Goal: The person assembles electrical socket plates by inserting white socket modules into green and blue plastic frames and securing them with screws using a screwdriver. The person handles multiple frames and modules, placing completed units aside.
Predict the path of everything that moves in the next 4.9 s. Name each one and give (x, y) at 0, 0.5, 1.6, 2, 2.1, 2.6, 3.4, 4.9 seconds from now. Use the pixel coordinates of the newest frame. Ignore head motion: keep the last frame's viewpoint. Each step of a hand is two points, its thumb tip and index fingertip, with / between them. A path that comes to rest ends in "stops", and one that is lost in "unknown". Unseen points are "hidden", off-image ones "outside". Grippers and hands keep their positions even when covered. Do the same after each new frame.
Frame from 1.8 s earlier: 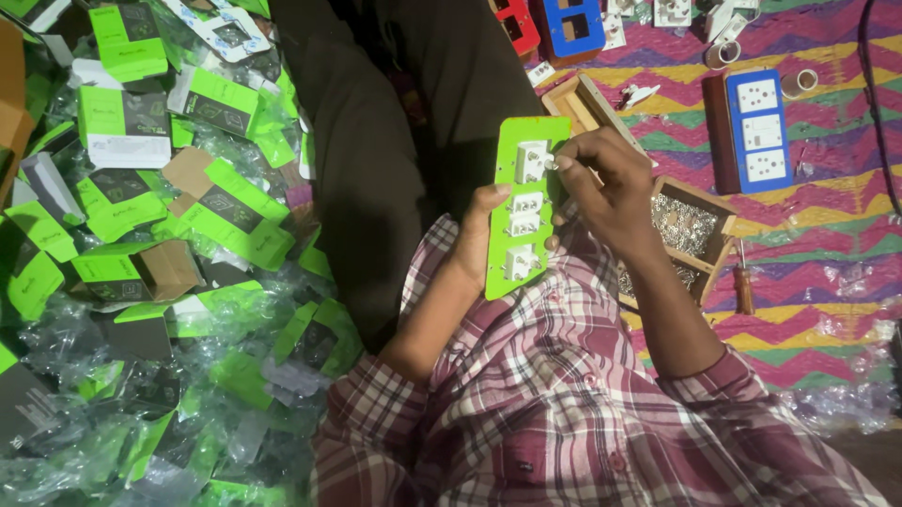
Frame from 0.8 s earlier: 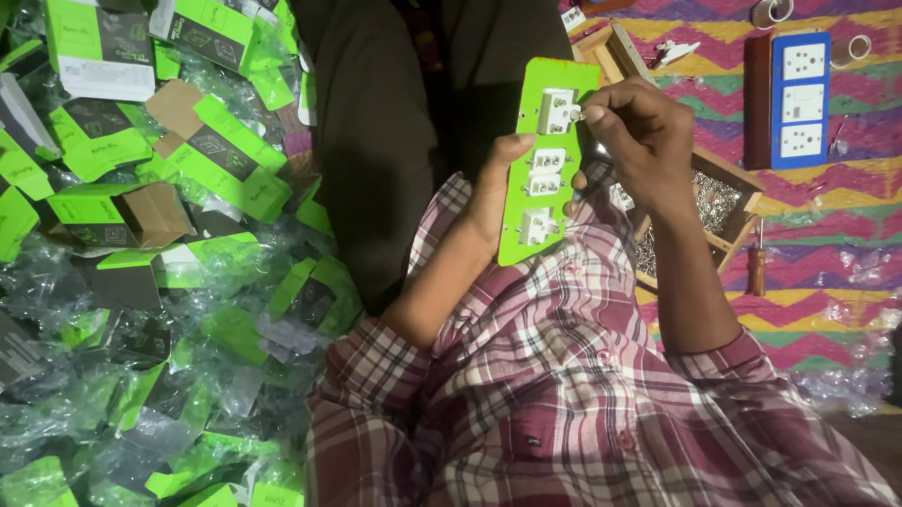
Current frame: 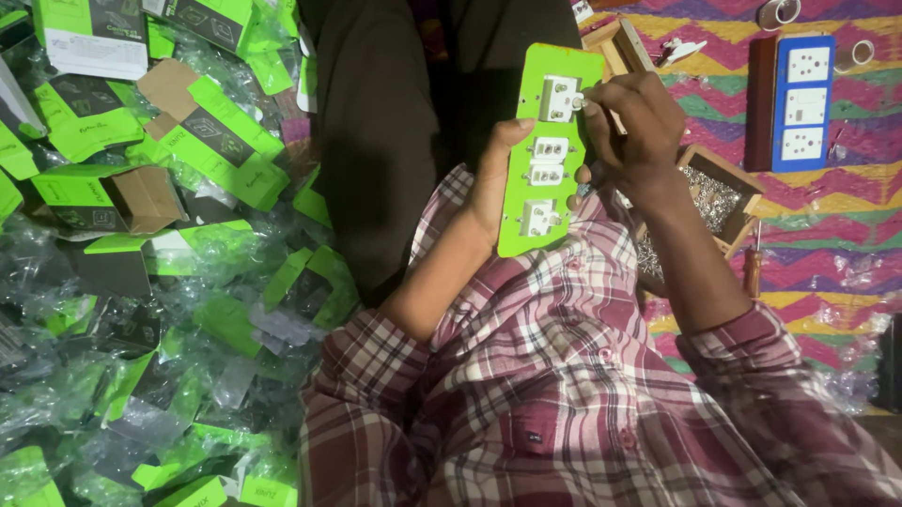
green socket plate with white modules: (548, 149) (547, 146) (599, 126) (483, 110) (496, 115) (498, 120) stops
left hand: (522, 120)/(577, 129) (518, 115)/(577, 120) (601, 133)/(580, 85) (459, 78)/(512, 78) (467, 80)/(515, 78) (474, 85)/(521, 89) (477, 86)/(527, 94) (472, 81)/(528, 89)
right hand: (591, 97)/(595, 93) (589, 90)/(590, 93) (632, 110)/(604, 96) (643, 158)/(636, 153) (640, 168)/(636, 157) (584, 181)/(582, 166) (575, 100)/(570, 96) (545, 88)/(552, 78)

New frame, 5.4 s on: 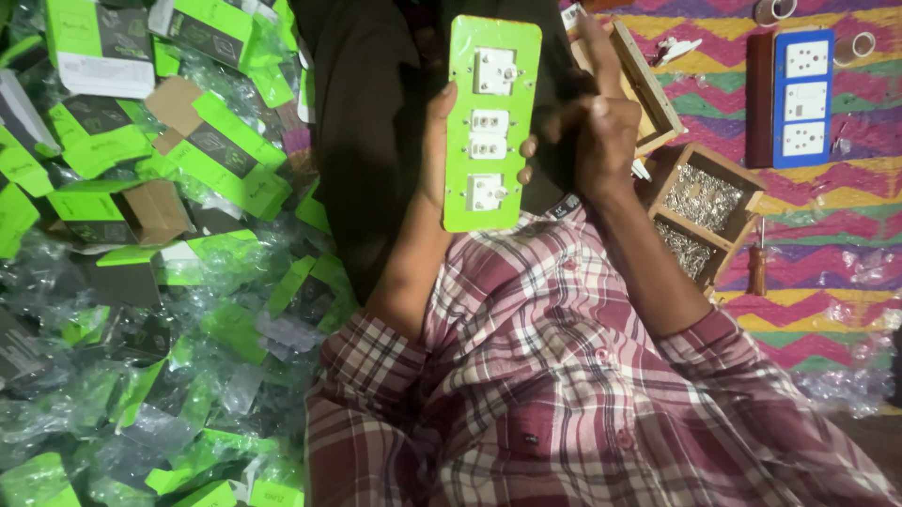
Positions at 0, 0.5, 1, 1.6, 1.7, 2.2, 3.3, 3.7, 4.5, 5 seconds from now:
green socket plate with white modules: (489, 124) (497, 134) (541, 147) (536, 156) (534, 157) (537, 156) (543, 140) (558, 126) (577, 165) (573, 173)
left hand: (453, 85)/(522, 87) (444, 94)/(516, 103) (572, 177)/(546, 89) (569, 176)/(562, 116) (569, 177)/(560, 117) (572, 177)/(566, 117) (573, 183)/(578, 136) (567, 147)/(556, 113) (592, 160)/(584, 133) (601, 157)/(594, 138)
right hand: (590, 112)/(559, 45) (564, 127)/(519, 79) (650, 261)/(643, 247) (648, 207)/(652, 198) (622, 189)/(626, 178) (597, 168)/(602, 170) (683, 217)/(680, 202) (695, 221)/(696, 197) (629, 123)/(633, 110) (623, 126)/(624, 111)

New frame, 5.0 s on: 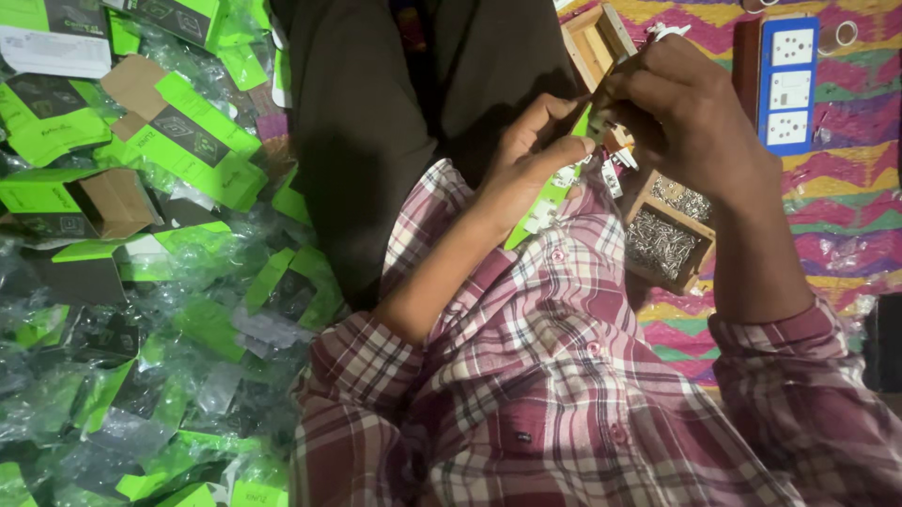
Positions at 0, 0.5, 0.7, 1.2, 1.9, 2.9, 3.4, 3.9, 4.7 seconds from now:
green socket plate with white modules: (561, 162) (563, 159) (566, 152) (560, 145) (569, 144) (563, 146) (556, 146) (558, 148) (561, 152)
left hand: (589, 145)/(582, 125) (592, 144)/(584, 125) (582, 139)/(580, 116) (564, 129)/(562, 106) (586, 129)/(583, 116) (579, 129)/(576, 115) (573, 127)/(567, 111) (576, 131)/(570, 117) (577, 138)/(573, 128)
right hand: (611, 113)/(613, 98) (621, 115)/(614, 96) (665, 126)/(672, 125) (676, 211)/(672, 205) (624, 96)/(621, 92) (598, 87)/(608, 80) (585, 98)/(590, 90) (594, 92)/(593, 82) (604, 106)/(606, 98)

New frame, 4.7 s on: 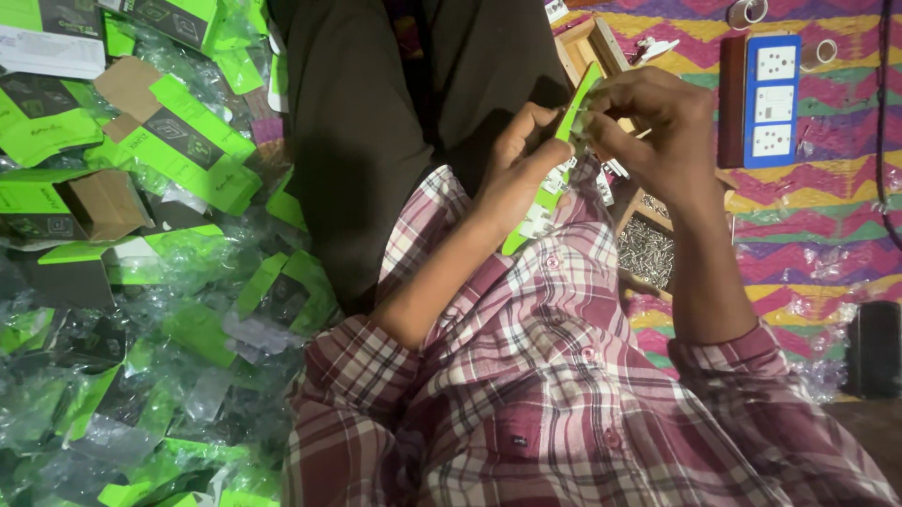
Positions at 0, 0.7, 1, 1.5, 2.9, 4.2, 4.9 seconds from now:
left hand: (571, 147)/(567, 137) (571, 144)/(567, 126) (569, 146)/(564, 131) (568, 146)/(565, 116) (570, 147)/(568, 112) (556, 151)/(553, 116) (551, 154)/(547, 121)
right hand: (597, 116)/(599, 109) (588, 119)/(589, 106) (586, 118)/(587, 109) (586, 119)/(591, 112) (591, 124)/(591, 109) (582, 121)/(585, 109) (572, 115)/(582, 109)

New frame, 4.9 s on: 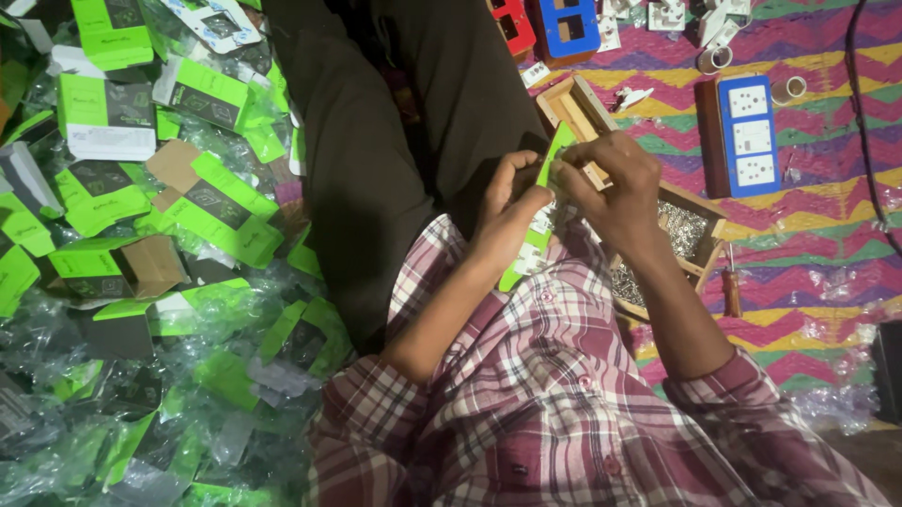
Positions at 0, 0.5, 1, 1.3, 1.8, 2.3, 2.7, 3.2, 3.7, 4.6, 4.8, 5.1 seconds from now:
green socket plate with white modules: (538, 208) (536, 210) (539, 208) (590, 180) (564, 184) (552, 182) (541, 184) (547, 182) (549, 183) (550, 186) (551, 184) (558, 186)
left hand: (546, 195)/(541, 166) (544, 198)/(539, 166) (546, 192)/(540, 161) (607, 198)/(605, 154) (590, 211)/(600, 182) (571, 209)/(585, 181) (570, 215)/(582, 179) (573, 217)/(584, 180) (575, 218)/(590, 181) (573, 213)/(586, 188) (576, 211)/(591, 185) (584, 209)/(607, 179)
right hand: (561, 161)/(569, 155) (564, 167)/(571, 154) (572, 177)/(572, 166) (655, 162)/(633, 151) (641, 190)/(600, 169) (614, 184)/(591, 176) (612, 224)/(606, 226) (637, 287)/(632, 281) (635, 275)/(630, 268) (614, 186)/(613, 186) (612, 187)/(625, 185) (629, 185)/(643, 186)

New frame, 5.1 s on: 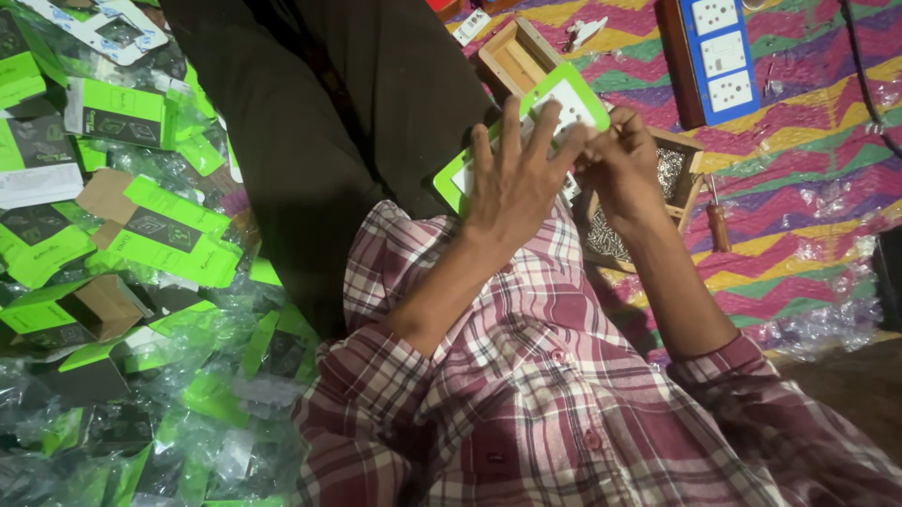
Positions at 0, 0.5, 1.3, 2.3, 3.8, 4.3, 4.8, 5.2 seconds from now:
green socket plate with white modules: (521, 144) (556, 121) (521, 135) (530, 133) (541, 136) (547, 133) (586, 160) (642, 127)
left hand: (552, 164)/(572, 128) (568, 160)/(575, 110) (524, 125)/(525, 89) (539, 123)/(538, 89) (552, 134)/(555, 100) (559, 144)/(558, 99) (577, 152)/(554, 88) (523, 121)/(526, 102)
right hand: (599, 129)/(614, 127) (638, 186)/(635, 173) (605, 170)/(609, 158) (557, 80)/(558, 76) (578, 82)/(578, 43) (575, 83)/(581, 44) (605, 159)/(592, 146) (662, 139)/(663, 124)

